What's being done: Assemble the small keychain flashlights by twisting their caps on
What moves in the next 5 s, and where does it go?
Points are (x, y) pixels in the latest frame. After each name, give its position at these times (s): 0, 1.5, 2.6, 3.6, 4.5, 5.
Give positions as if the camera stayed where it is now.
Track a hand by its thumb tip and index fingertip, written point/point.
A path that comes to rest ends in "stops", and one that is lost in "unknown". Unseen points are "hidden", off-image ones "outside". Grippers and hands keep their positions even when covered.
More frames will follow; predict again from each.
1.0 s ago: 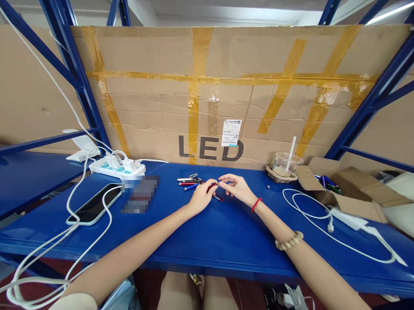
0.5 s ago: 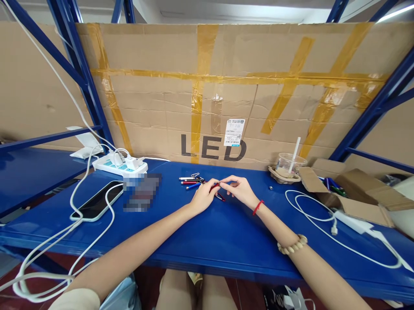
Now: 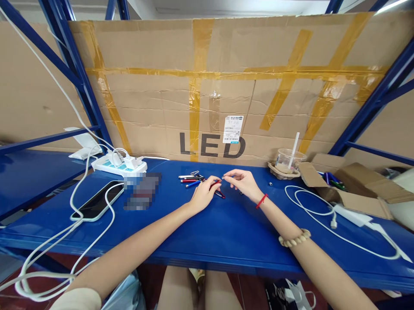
red keychain flashlight: (217, 182) (216, 182) (217, 190) (215, 184) stops
left hand: (219, 183)/(222, 182) (219, 184)/(222, 185) (221, 192)/(219, 193) (220, 186)/(222, 184) (217, 182)/(221, 181) (217, 182)/(221, 182)
right hand: (224, 178)/(224, 177) (222, 185)/(223, 185) (218, 192)/(226, 193) (219, 183)/(224, 185) (221, 181)/(220, 183) (221, 182)/(220, 184)

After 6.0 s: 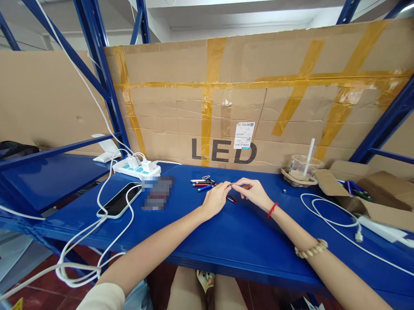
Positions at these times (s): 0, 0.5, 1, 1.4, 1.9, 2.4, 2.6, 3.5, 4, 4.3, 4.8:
red keychain flashlight: (229, 186) (229, 188) (230, 191) (229, 190) (229, 188) (231, 189) (229, 187) (230, 185) (233, 191) (235, 193) hidden
left hand: (230, 187)/(233, 187) (231, 189)/(233, 193) (232, 192)/(234, 197) (232, 191)/(238, 189) (231, 189)/(233, 189) (233, 190)/(237, 189) (231, 188)/(236, 188) (231, 187)/(233, 186) (236, 192)/(237, 190) (237, 194)/(237, 193) (233, 200)/(237, 197)
right hand: (233, 187)/(232, 188) (234, 188)/(234, 189) (235, 192)/(235, 195) (233, 188)/(235, 193) (233, 186)/(235, 189) (237, 189)/(234, 188) (244, 179)/(243, 180) (280, 190)/(277, 188) (249, 184)/(250, 182) (238, 181)/(236, 176) (232, 193)/(226, 188)

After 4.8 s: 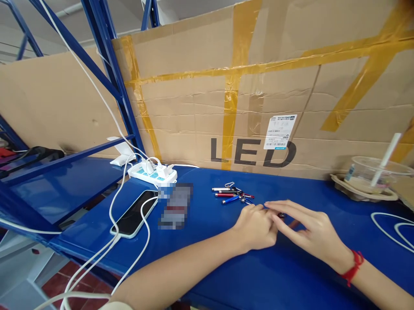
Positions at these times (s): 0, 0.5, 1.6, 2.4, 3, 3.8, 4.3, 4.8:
left hand: (275, 223)/(278, 218) (283, 233)/(286, 231) (289, 250)/(285, 249) (289, 256)/(284, 262) (286, 244)/(284, 244) unknown
right hand: (276, 217)/(266, 208) (269, 230)/(258, 208) (279, 244)/(256, 216) unknown

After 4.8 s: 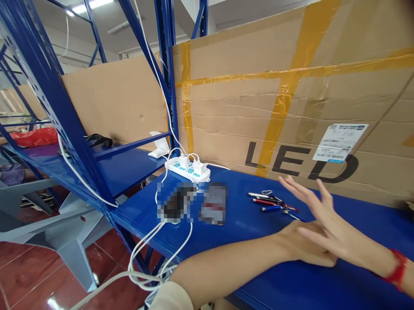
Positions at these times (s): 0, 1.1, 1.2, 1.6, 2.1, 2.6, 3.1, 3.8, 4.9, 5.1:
red keychain flashlight: hidden hidden hidden hidden hidden hidden hidden hidden (323, 214) (333, 208)
left hand: (333, 252)/(337, 246) (331, 229)/(324, 221) (327, 223)/(318, 215) (321, 225)/(310, 215) (315, 216)/(304, 210) (314, 216)/(303, 209) (320, 222)/(314, 210) (335, 231)/(325, 226) (328, 216)/(321, 216) (337, 211)/(331, 211)
right hand: (294, 221)/(289, 182) (347, 214)/(327, 212) (346, 216)/(332, 214) (335, 225)/(322, 219) (331, 224)/(318, 210) (332, 223)/(315, 211) (330, 225)/(313, 212) (339, 231)/(326, 220) (335, 218)/(324, 209) (344, 212)/(332, 205)

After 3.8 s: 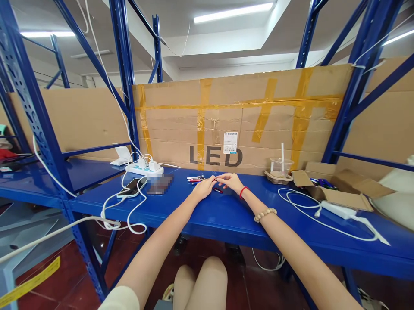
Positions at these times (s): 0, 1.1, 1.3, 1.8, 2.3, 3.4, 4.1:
left hand: (216, 181)/(216, 182) (217, 177)/(217, 179) (222, 174)/(223, 176) (223, 176)/(224, 176) (224, 177)/(225, 179) (224, 178)/(225, 177) (223, 177)/(224, 175)
right hand: (216, 179)/(216, 178) (218, 176)/(217, 174) (222, 173)/(222, 172) (223, 174)/(223, 173) stops

